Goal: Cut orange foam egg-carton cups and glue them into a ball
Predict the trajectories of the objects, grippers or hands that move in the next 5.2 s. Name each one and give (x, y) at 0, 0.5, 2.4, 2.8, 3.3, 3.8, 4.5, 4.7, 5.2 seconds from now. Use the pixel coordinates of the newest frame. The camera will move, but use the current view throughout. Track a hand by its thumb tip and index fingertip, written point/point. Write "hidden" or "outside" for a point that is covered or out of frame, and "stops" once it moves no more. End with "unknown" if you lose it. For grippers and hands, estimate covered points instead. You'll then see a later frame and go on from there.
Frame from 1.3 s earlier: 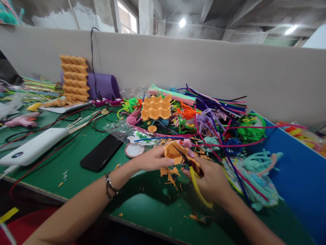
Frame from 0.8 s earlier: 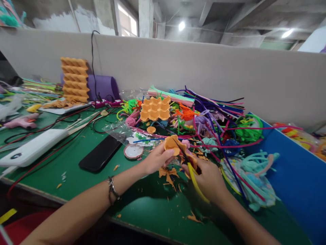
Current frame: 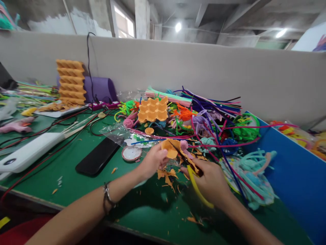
orange foam egg-carton cup: (171, 148) (172, 155) (168, 159) (167, 160) (166, 159) (158, 139) (164, 149) (166, 157) (163, 159)
scissors with yellow and red handles: (192, 171) (191, 175) (190, 176) (189, 176) (190, 175) (198, 172) (208, 168) (229, 153) (241, 153)
left hand: (173, 151)/(175, 154) (178, 163)/(181, 153) (171, 159)/(175, 164) (169, 157)/(164, 168) (167, 151)/(160, 169) (156, 131)/(161, 146) (163, 140)/(169, 148) (170, 157)/(166, 163) (170, 161)/(167, 162)
right hand: (181, 166)/(187, 172) (178, 170)/(183, 167) (180, 171)/(193, 179) (177, 172)/(190, 178) (181, 169)/(193, 180) (188, 177)/(178, 156) (210, 178)/(183, 159) (241, 162)/(202, 156) (241, 158)/(214, 150)

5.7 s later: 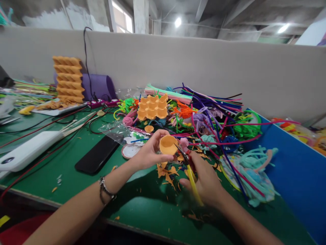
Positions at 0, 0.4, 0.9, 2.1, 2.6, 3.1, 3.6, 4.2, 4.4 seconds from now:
orange foam egg-carton cup: (169, 145) (172, 153) (168, 153) (169, 154) (170, 149) (170, 155) (166, 156) stops
left hand: (176, 159)/(168, 139) (180, 163)/(168, 144) (178, 164)/(165, 144) (179, 164)/(169, 143) (175, 158)/(176, 145) (176, 169)/(179, 146) (170, 165)/(179, 151) (165, 168)/(172, 166) (171, 167)/(178, 156)
right hand: (177, 175)/(181, 155) (176, 176)/(181, 155) (176, 182)/(181, 151) (181, 182)/(183, 161) (185, 174)/(188, 165) (179, 178)/(186, 165) (180, 178)/(191, 171) (179, 176)/(193, 175) (181, 171)/(197, 177)

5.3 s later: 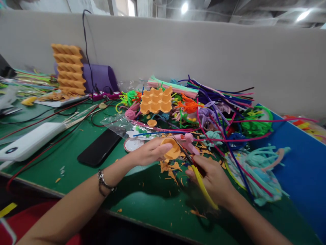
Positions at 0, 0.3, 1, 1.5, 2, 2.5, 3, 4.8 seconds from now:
orange foam egg-carton cup: (171, 148) (165, 148) (173, 166) (185, 170) (174, 146) (172, 149) stops
scissors with yellow and red handles: (196, 172) (195, 172) (195, 164) (205, 164) (197, 171) stops
left hand: (175, 145)/(169, 155) (167, 132)/(167, 155) (181, 147)/(166, 179) (193, 170)/(189, 178) (175, 151)/(171, 158) (175, 151)/(174, 156) (178, 150)/(183, 154) (178, 156)/(183, 153)
right hand: (184, 169)/(198, 175) (183, 169)/(200, 176) (179, 168)/(180, 166) (187, 164)/(192, 166) (183, 171)/(186, 158) (179, 173)/(183, 165) (181, 170)/(193, 173) (182, 168)/(197, 173)

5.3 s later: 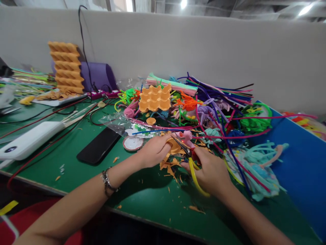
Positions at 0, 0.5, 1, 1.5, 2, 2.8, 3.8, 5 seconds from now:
orange foam egg-carton cup: (173, 146) (171, 147) (172, 144) (164, 134) (165, 128) (173, 135) (174, 129) (176, 137)
scissors with yellow and red handles: (193, 163) (192, 164) (196, 164) (194, 161) (192, 159) (189, 168) (198, 164) (191, 169)
left hand: (168, 144)/(178, 143) (168, 143)/(180, 143) (176, 151)/(178, 145) (166, 135)/(169, 131) (165, 130)/(173, 124) (187, 145)/(177, 128) (186, 139)/(178, 122) (183, 144)/(178, 131)
right hand: (181, 159)/(190, 157) (183, 163)/(193, 166) (181, 164)/(189, 158) (184, 161)/(193, 154) (185, 160)/(191, 155) (177, 180)/(175, 148) (184, 162)/(196, 169) (175, 178)/(176, 152)

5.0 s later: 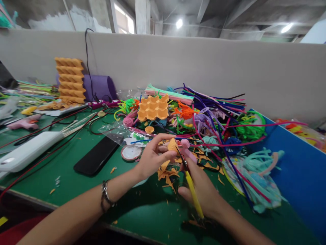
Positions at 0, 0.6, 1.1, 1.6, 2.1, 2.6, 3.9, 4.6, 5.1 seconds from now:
left hand: (180, 153)/(175, 140) (181, 154)/(175, 142) (177, 152)/(176, 139) (180, 156)/(178, 140) (181, 155)/(178, 142) (182, 157)/(179, 143) (176, 158)/(172, 154) (175, 157)/(177, 155) (175, 155)/(177, 154)
right hand: (172, 189)/(174, 161) (175, 186)/(181, 180) (178, 184)/(175, 164) unknown

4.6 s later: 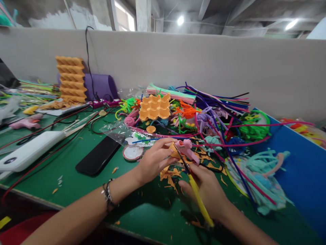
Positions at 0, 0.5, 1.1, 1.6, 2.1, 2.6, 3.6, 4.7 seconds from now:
orange foam egg-carton cup: (175, 150) (175, 148) (174, 151) (171, 141) (172, 143) (176, 147) stops
scissors with yellow and red handles: (193, 182) (194, 178) (192, 181) (195, 175) (195, 172) (193, 170) (198, 171) (200, 171)
left hand: (177, 158)/(179, 155) (177, 156)/(179, 155) (178, 159)/(175, 147) (169, 139)/(173, 133) (173, 148)/(171, 135) (179, 156)/(172, 142) (175, 153)/(170, 144) (171, 148)/(173, 143)
right hand: (176, 178)/(188, 183) (181, 175)/(190, 185) (174, 188)/(179, 171) (181, 177)/(183, 167) (182, 170)/(183, 162) (183, 169)/(190, 165) (185, 165)/(194, 171) (187, 166)/(193, 169)

